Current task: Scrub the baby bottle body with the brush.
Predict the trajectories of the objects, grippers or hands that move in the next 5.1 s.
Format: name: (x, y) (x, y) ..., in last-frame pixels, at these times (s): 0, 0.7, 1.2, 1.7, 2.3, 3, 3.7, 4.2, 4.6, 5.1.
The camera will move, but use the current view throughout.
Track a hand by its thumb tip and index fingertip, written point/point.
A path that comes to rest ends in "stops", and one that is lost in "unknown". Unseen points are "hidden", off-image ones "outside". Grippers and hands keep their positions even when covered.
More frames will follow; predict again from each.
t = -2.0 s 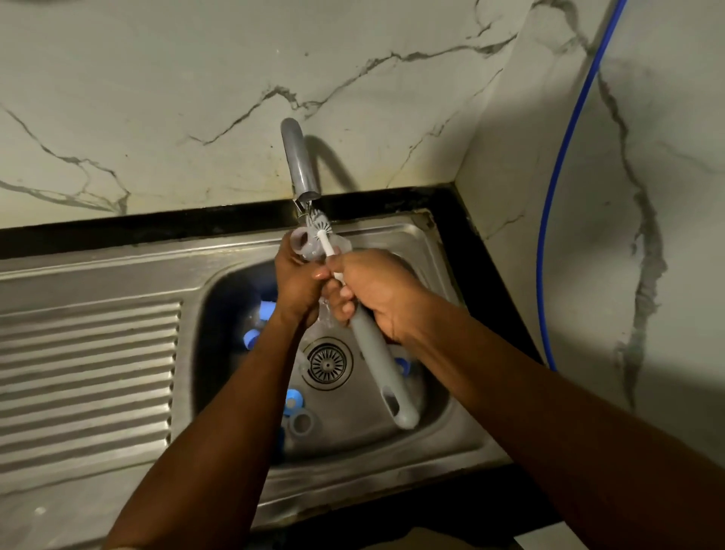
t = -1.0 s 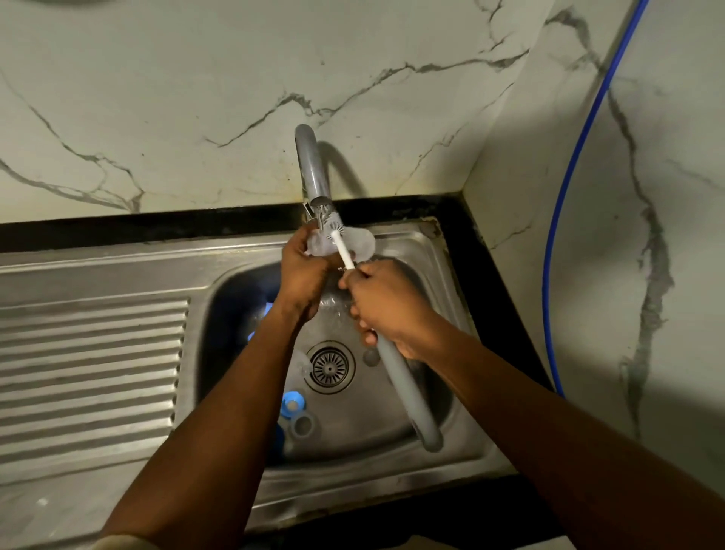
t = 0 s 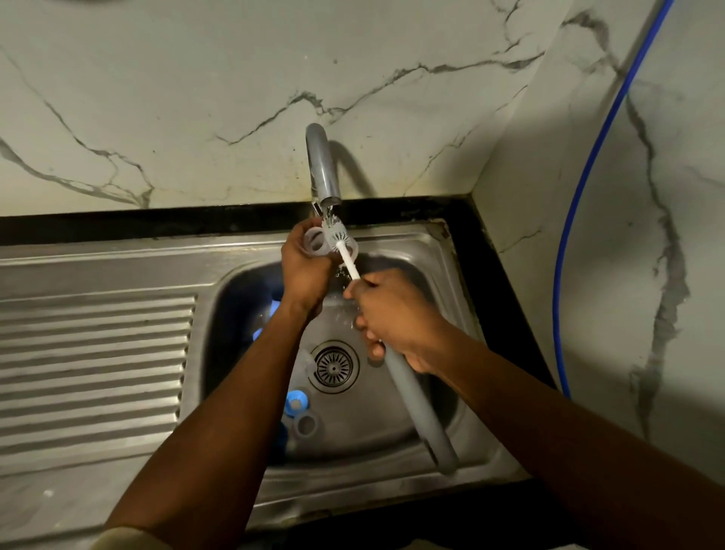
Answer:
grey and white bottle brush: (384, 338) (378, 337) (392, 325) (391, 317) (384, 345) (372, 346) (385, 346) (380, 317) (375, 324) (372, 318)
clear baby bottle body: (328, 243) (333, 243) (337, 242) (333, 244) (314, 240) (310, 240) (309, 241) (322, 238) (310, 238) (314, 248)
left hand: (345, 256)/(326, 232) (351, 247)/(323, 228) (351, 264)/(321, 231) (342, 268)/(332, 232) (307, 202)/(328, 211) (306, 213)/(326, 219) (307, 209)/(328, 218) (316, 208)/(335, 217) (289, 221)/(314, 227) (304, 220)/(327, 226)
right hand: (358, 292)/(345, 302) (351, 287)/(336, 300) (367, 275)/(355, 285) (361, 268)/(348, 281) (354, 294)/(345, 310) (345, 291)/(331, 304) (353, 293)/(345, 310) (356, 263)/(349, 282) (351, 283)/(351, 274) (354, 283)/(340, 270)

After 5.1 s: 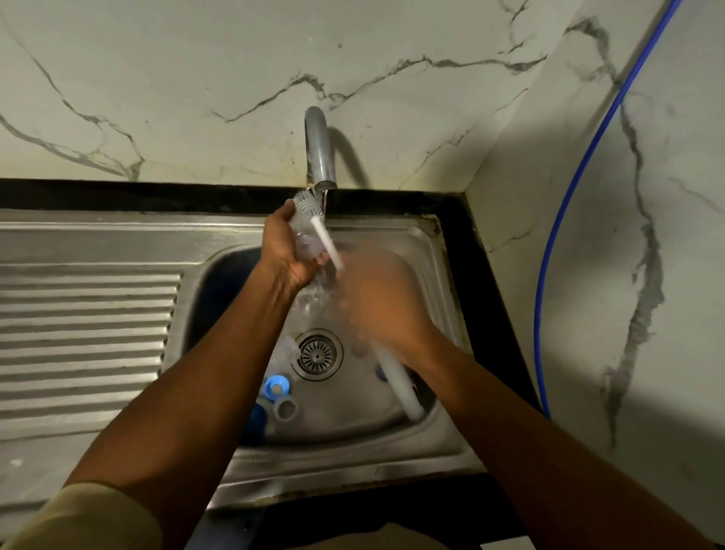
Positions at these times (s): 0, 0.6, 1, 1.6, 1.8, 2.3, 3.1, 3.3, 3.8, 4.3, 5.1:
grey and white bottle brush: (359, 304) (360, 314) (367, 311) (363, 324) (369, 314) (377, 303) (368, 307) (369, 310) (350, 329) (403, 330) (359, 308)
clear baby bottle body: (306, 232) (290, 224) (313, 229) (300, 227) (305, 222) (320, 231) (312, 226) (314, 225) (312, 243) (315, 246) (319, 250)
left hand: (297, 204)/(320, 211) (280, 202)/(300, 204) (307, 209)/(324, 217) (295, 203)/(317, 214) (301, 192)/(322, 203) (322, 198)/(334, 212) (315, 198)/(324, 216) (313, 200)/(326, 214) (315, 226)/(325, 223) (335, 359)/(334, 331) (315, 235)/(330, 234)
right hand: (343, 268)/(330, 255) (341, 283)/(325, 263) (352, 275)/(336, 259) (343, 292)/(330, 267) (353, 282)/(342, 262) (364, 275)/(351, 261) (356, 276)/(345, 257) (356, 279)/(342, 264) (333, 298)/(330, 275) (394, 303)/(382, 296) (344, 290)/(336, 268)

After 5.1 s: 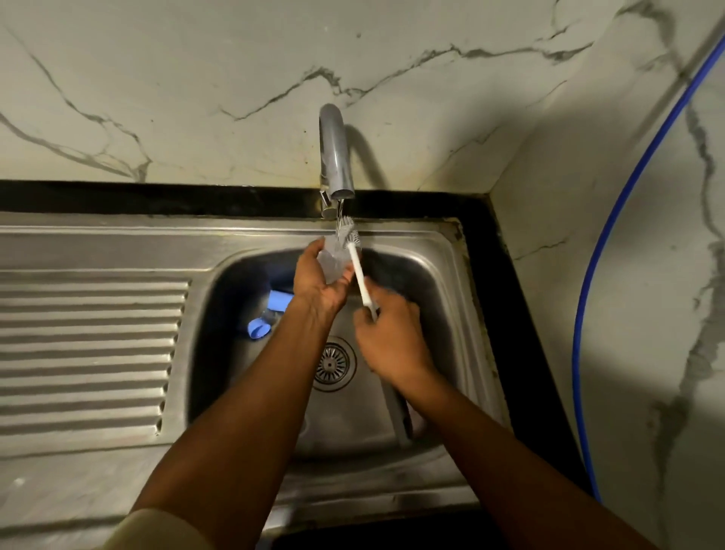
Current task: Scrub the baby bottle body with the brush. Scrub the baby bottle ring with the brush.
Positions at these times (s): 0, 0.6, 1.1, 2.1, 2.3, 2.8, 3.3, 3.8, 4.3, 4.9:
grey and white bottle brush: (376, 324) (398, 343) (457, 347) (434, 349) (434, 356) (405, 391) (398, 356) (417, 348) (425, 350) (415, 356)
clear baby bottle body: (333, 260) (353, 277) (350, 292) (384, 295) stops
small clear bottle cap: (373, 358) (373, 358) (373, 358) (373, 358) (373, 358) (329, 291) (319, 262) (341, 239) (334, 238) (329, 235)
left hand: (329, 242)/(345, 240) (352, 249)/(363, 261) (368, 297)/(345, 291) (370, 315)/(362, 295) (373, 364)/(373, 343) (326, 289)/(331, 290) (325, 260)/(335, 255) (340, 235)/(358, 230) (330, 230)/(355, 232) (340, 215)/(352, 221)
right hand: (360, 305)/(352, 280) (380, 315)/(371, 294) (444, 323)/(435, 300) (423, 328)/(422, 302) (425, 337)/(421, 306) (387, 361)/(376, 337) (378, 331)/(372, 337) (396, 313)/(375, 315) (397, 318)/(376, 310) (385, 314)/(357, 314)

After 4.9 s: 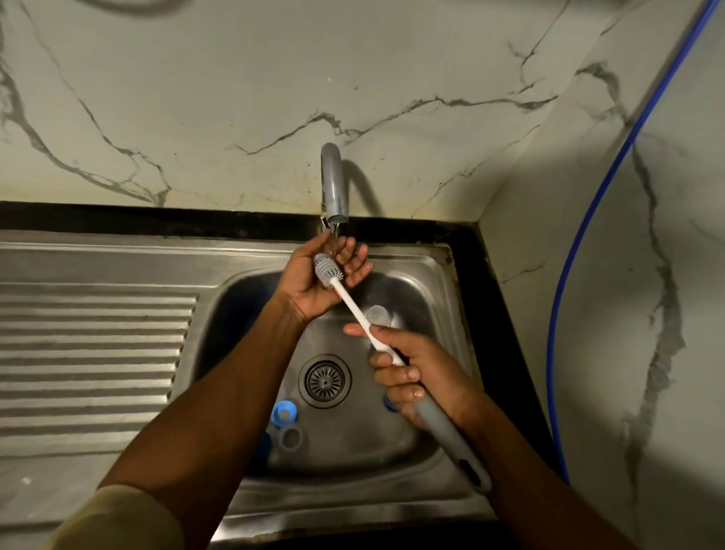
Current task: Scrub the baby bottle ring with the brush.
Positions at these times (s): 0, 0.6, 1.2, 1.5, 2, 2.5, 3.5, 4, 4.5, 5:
grey and white bottle brush: (400, 365) (392, 369) (401, 374) (412, 358) (419, 359) (408, 369) (386, 365) (378, 373) (378, 346) (364, 370)
small clear bottle cap: (326, 256) (337, 262) (336, 256) (336, 253) (335, 252) (332, 262) (335, 260) (330, 267) (345, 268) (318, 263)
left hand: (337, 238)/(347, 244) (343, 250)/(347, 255) (336, 267)/(349, 273) (336, 245)/(353, 248) (332, 246)/(347, 245) (332, 255)/(354, 255) (336, 271)/(339, 254) (328, 271)/(324, 264) (343, 268)/(348, 261) (315, 244)/(319, 250)
right hand: (373, 326)/(348, 326) (367, 332)/(353, 336) (385, 339)/(374, 326) (384, 321)/(364, 321) (390, 321)/(368, 322) (378, 330)/(364, 331) (363, 319)/(352, 326) (356, 329)/(344, 339) (364, 308)/(350, 319) (347, 326)/(335, 339)

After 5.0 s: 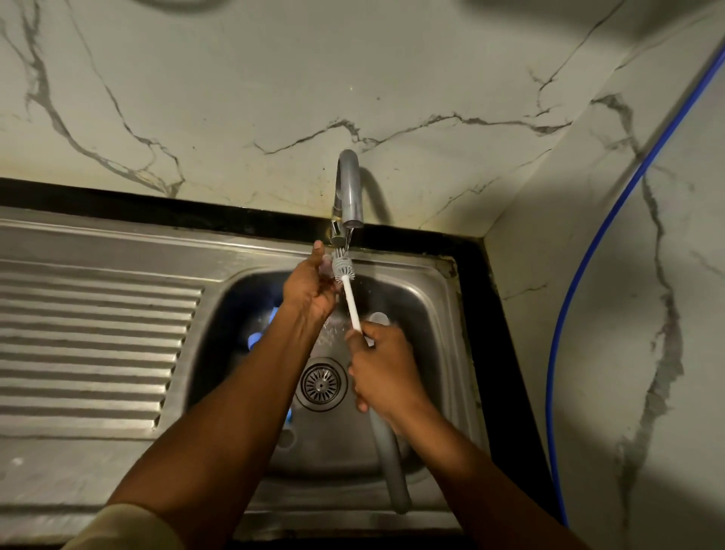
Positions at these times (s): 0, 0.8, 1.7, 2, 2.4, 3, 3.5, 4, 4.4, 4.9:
grey and white bottle brush: (368, 374) (371, 353) (376, 346) (383, 342) (369, 370) (381, 344) (370, 355) (365, 354) (363, 357) (430, 369)
small clear bottle cap: (330, 265) (350, 264) (346, 261) (353, 268) (352, 268) (350, 266) (342, 259) (343, 256) (346, 283) (348, 352)
left hand: (326, 247)/(330, 253) (342, 269)/(348, 262) (339, 266)/(344, 262) (347, 266)/(349, 261) (341, 268)/(345, 267) (346, 264)/(351, 262) (335, 248)/(343, 250) (336, 249)/(340, 253) (336, 278)/(344, 276) (349, 354)/(351, 349)
right hand: (354, 329)/(341, 342) (363, 313)/(348, 324) (360, 309)/(347, 316) (372, 305)/(358, 314) (355, 331)/(342, 344) (370, 307)/(355, 315) (358, 315)/(345, 322) (355, 316)/(344, 324) (353, 319)/(340, 326) (420, 332)/(410, 334)

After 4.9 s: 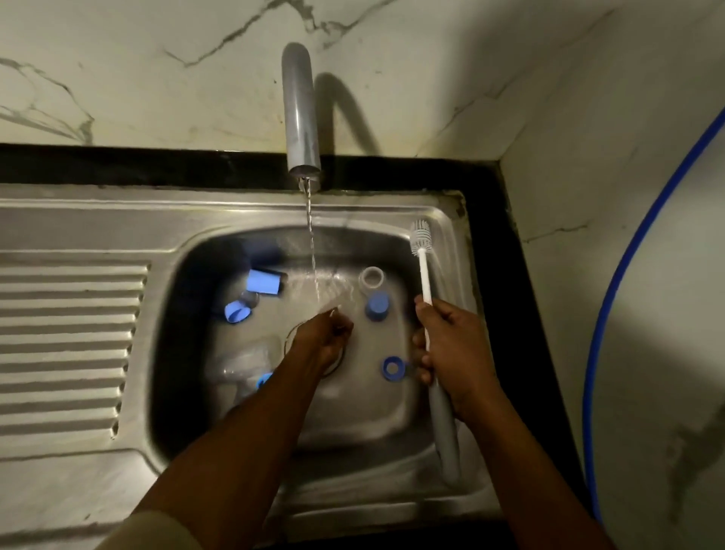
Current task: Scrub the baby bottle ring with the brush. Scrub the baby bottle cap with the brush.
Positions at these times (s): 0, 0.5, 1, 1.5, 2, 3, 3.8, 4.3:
grey and white bottle brush: (433, 348) (440, 374) (439, 377) (447, 401) (437, 408) (375, 376) (410, 361) (415, 346)
small clear bottle cap: (336, 319) (355, 302) (359, 302) (363, 303) stops
dark blue bottle ring: (393, 369) (393, 369) (393, 369) (393, 369) (393, 369) (288, 243) (306, 212) (302, 214)
left hand: (341, 317)/(343, 311) (359, 300)/(356, 297) (362, 320)/(356, 310) (403, 314)/(388, 317) (394, 387)/(391, 349) (306, 265)/(313, 217) (305, 207)/(332, 201) (298, 191)/(322, 202)
right hand: (418, 301)/(406, 306) (427, 328)/(417, 319) (426, 330)/(415, 324) (431, 347)/(424, 340) (425, 356)/(412, 344) (341, 326)/(323, 326) (365, 306)/(341, 299) (371, 295)/(355, 298)

